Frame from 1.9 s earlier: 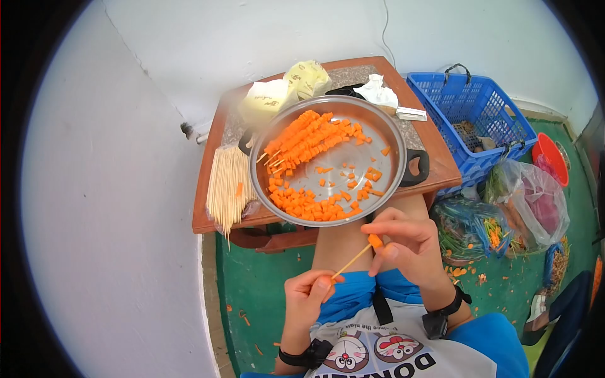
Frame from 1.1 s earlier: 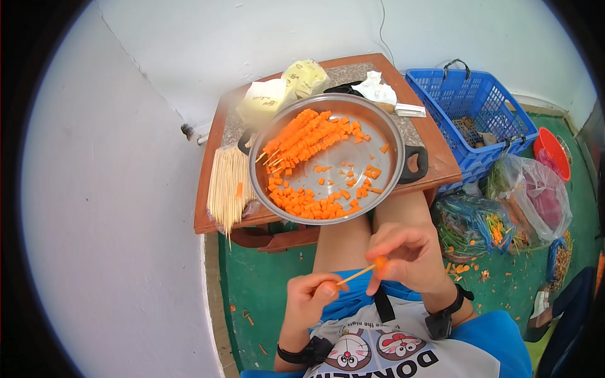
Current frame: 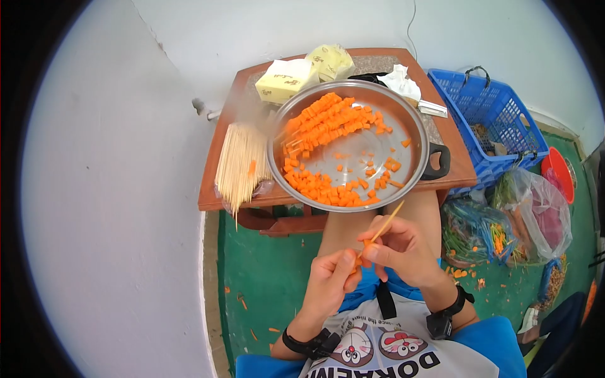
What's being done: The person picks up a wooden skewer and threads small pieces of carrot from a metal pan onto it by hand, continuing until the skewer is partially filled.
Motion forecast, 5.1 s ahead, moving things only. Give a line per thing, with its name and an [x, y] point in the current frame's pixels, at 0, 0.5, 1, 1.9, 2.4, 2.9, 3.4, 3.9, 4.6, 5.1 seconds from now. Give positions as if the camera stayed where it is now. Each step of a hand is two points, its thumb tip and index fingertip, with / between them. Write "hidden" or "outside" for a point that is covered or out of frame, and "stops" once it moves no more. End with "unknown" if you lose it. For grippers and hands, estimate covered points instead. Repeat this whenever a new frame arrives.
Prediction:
wooden skewer with carrot pieces: [371, 244] [341, 239] [308, 235] [355, 252] [369, 257] [368, 261] [366, 264] [371, 266] [363, 261] [368, 285]
small carrot piece: [369, 246] [339, 244] [310, 243] hidden hidden hidden hidden hidden hidden hidden
small carrot piece: hidden hidden hidden [390, 201] [406, 210] [407, 215] [406, 217] [411, 220] [407, 223] [416, 256]
left hand: [345, 250]/[369, 261] [323, 244]/[349, 250] [303, 248]/[320, 236] [349, 264]/[356, 263] [363, 269]/[367, 266] unknown
right hand: [370, 249]/[359, 237] [364, 246]/[356, 220] [360, 185]/[351, 179] [399, 203]/[385, 193] [421, 211]/[397, 204] [421, 206]/[399, 209] [419, 208]/[398, 210] [422, 220]/[408, 210] [412, 242]/[404, 208] [414, 265]/[400, 252]

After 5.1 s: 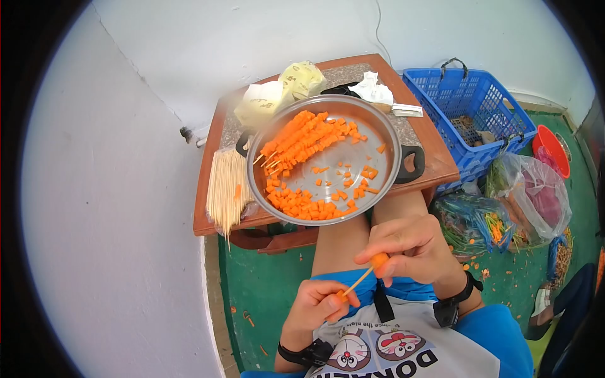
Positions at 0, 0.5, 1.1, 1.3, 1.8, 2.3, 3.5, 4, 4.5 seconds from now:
wooden skewer with carrot pieces: [348, 291] [349, 288] [351, 278] [356, 268] [353, 265] [345, 249] [298, 257] [326, 262] [330, 263]
small carrot piece: [379, 261] [376, 254] [367, 240] [378, 225] [363, 246] [340, 254] [297, 261] [322, 266] [327, 267]
small carrot piece: hidden hidden hidden hidden hidden hidden [328, 172] [364, 207] [365, 210]
left hand: [345, 302]/[352, 297] [344, 296]/[358, 299] [344, 283]/[359, 286] [343, 278]/[356, 278] [348, 280]/[353, 278] [339, 267]/[334, 258] [295, 267]/[300, 258] [321, 271]/[322, 262] [327, 273]/[325, 264]
right hand: [379, 270]/[362, 258] [378, 266]/[359, 257] [371, 244]/[353, 238] [379, 232]/[362, 225] [368, 250]/[348, 243] [346, 262]/[333, 244] [335, 181]/[331, 174] [370, 214]/[356, 197] [373, 216]/[356, 198]

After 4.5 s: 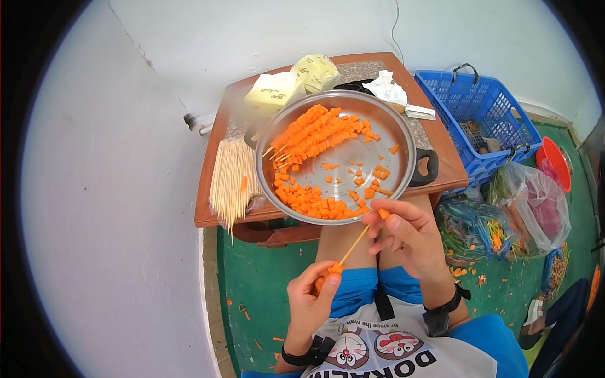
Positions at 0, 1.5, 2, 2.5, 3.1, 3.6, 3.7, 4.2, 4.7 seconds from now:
wooden skewer with carrot pieces: [340, 264] [341, 272] [344, 276] [341, 275] [317, 267] [305, 266] [304, 266] [306, 267] [330, 267]
small carrot piece: [384, 214] [377, 238] [377, 245] [339, 277] [317, 267] [305, 269] [303, 269] [305, 269] [329, 269]
left hand: [337, 274]/[335, 264] [337, 280]/[333, 270] [340, 283]/[341, 275] [331, 281]/[342, 274] [316, 277]/[325, 267] [299, 278]/[316, 265] [297, 277]/[315, 265] [300, 276]/[316, 267] [321, 275]/[335, 268]
right hand: [391, 220]/[374, 200] [382, 243]/[366, 226] [379, 249]/[364, 234] [347, 280]/[333, 269] [356, 248]/[347, 231] [327, 204]/[326, 200] [328, 203]/[330, 199] [341, 193]/[342, 191] [374, 209]/[358, 205]

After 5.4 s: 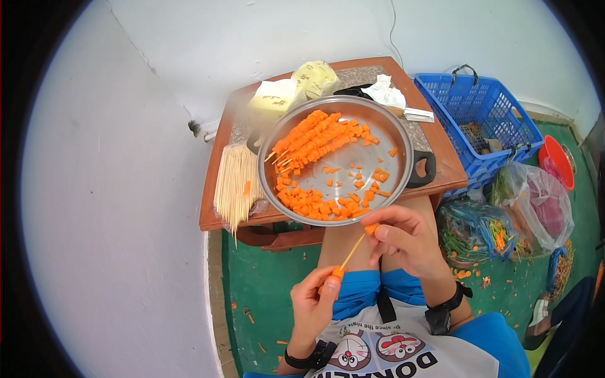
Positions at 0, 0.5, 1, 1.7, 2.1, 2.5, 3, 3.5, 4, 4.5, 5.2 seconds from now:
wooden skewer with carrot pieces: [339, 269] [342, 273] [342, 273] [343, 274] [344, 273] [345, 272] [346, 274] [346, 276] [348, 278] [351, 280] [348, 290]
small carrot piece: [372, 229] [377, 229] [378, 232] [390, 234] [390, 226] [387, 238] [380, 242] [378, 241] [376, 239] [378, 251] [377, 270]
right hand: [381, 232]/[365, 220] [385, 232]/[371, 222] [392, 222]/[375, 234] [400, 226]/[387, 216] [391, 230]/[381, 217] [396, 235]/[385, 225] [387, 242]/[377, 231] [389, 238]/[373, 236] [389, 235]/[371, 234] [384, 251]/[374, 241] [378, 272]/[373, 259]

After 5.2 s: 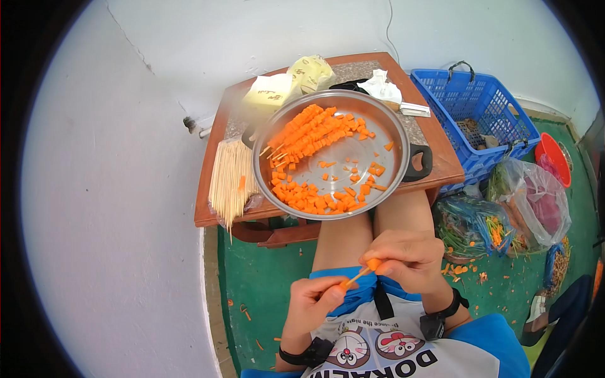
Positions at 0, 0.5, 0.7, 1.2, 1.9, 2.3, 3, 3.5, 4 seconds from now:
wooden skewer with carrot pieces: [345, 285] [338, 269] [347, 278] [347, 275] [342, 263] [325, 267] [284, 267] [322, 268] [347, 273]
small carrot piece: [374, 264] [370, 240] [370, 249] [362, 251] [342, 261] [326, 266] [284, 265] [323, 267] [347, 273]
small carrot piece: hidden hidden hidden hidden hidden hidden hidden [374, 226] [388, 237]
left hand: [341, 286]/[341, 277] [337, 273]/[331, 263] [344, 285]/[351, 282] [335, 272]/[348, 283] [337, 266]/[343, 264] [315, 269]/[326, 268] [277, 271]/[293, 270] [321, 272]/[324, 267] [349, 282]/[341, 270]
right hand: [376, 266]/[370, 252] [375, 246]/[367, 237] [376, 249]/[366, 243] [368, 253]/[359, 243] [350, 267]/[343, 259] [333, 264]/[326, 252] [344, 194]/[341, 191] [378, 232]/[366, 221] [399, 234]/[379, 233]

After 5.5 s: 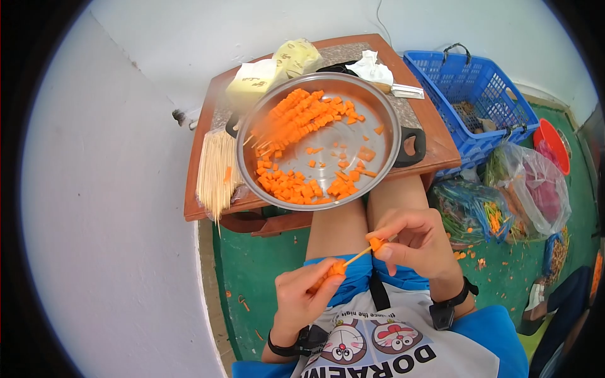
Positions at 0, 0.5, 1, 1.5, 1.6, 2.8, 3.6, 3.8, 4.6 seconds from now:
wooden skewer with carrot pieces: [338, 268] [345, 259] [319, 260] [264, 261] [263, 260] [326, 260] [341, 268] [340, 267] [345, 277]
small carrot piece: [376, 244] [349, 253] [320, 257] [263, 258] [262, 257] [327, 256] [343, 265] [342, 266] [348, 276]
small carrot piece: hidden hidden hidden hidden hidden [372, 227] [378, 232] [378, 235] [384, 254]
left hand: [339, 272]/[335, 259] [339, 263]/[350, 258] [318, 268]/[327, 265] [251, 267]/[276, 263] [250, 266]/[275, 263] [325, 266]/[332, 258] [339, 274]/[335, 260] [338, 275]/[334, 261] [343, 283]/[344, 268]
right hand: [379, 253]/[373, 237] [358, 255]/[350, 246] [357, 235]/[349, 219] [321, 177]/[314, 173] [322, 179]/[314, 177] [380, 229]/[366, 219] [391, 228]/[368, 225] [389, 231]/[367, 228] [391, 262]/[380, 248]

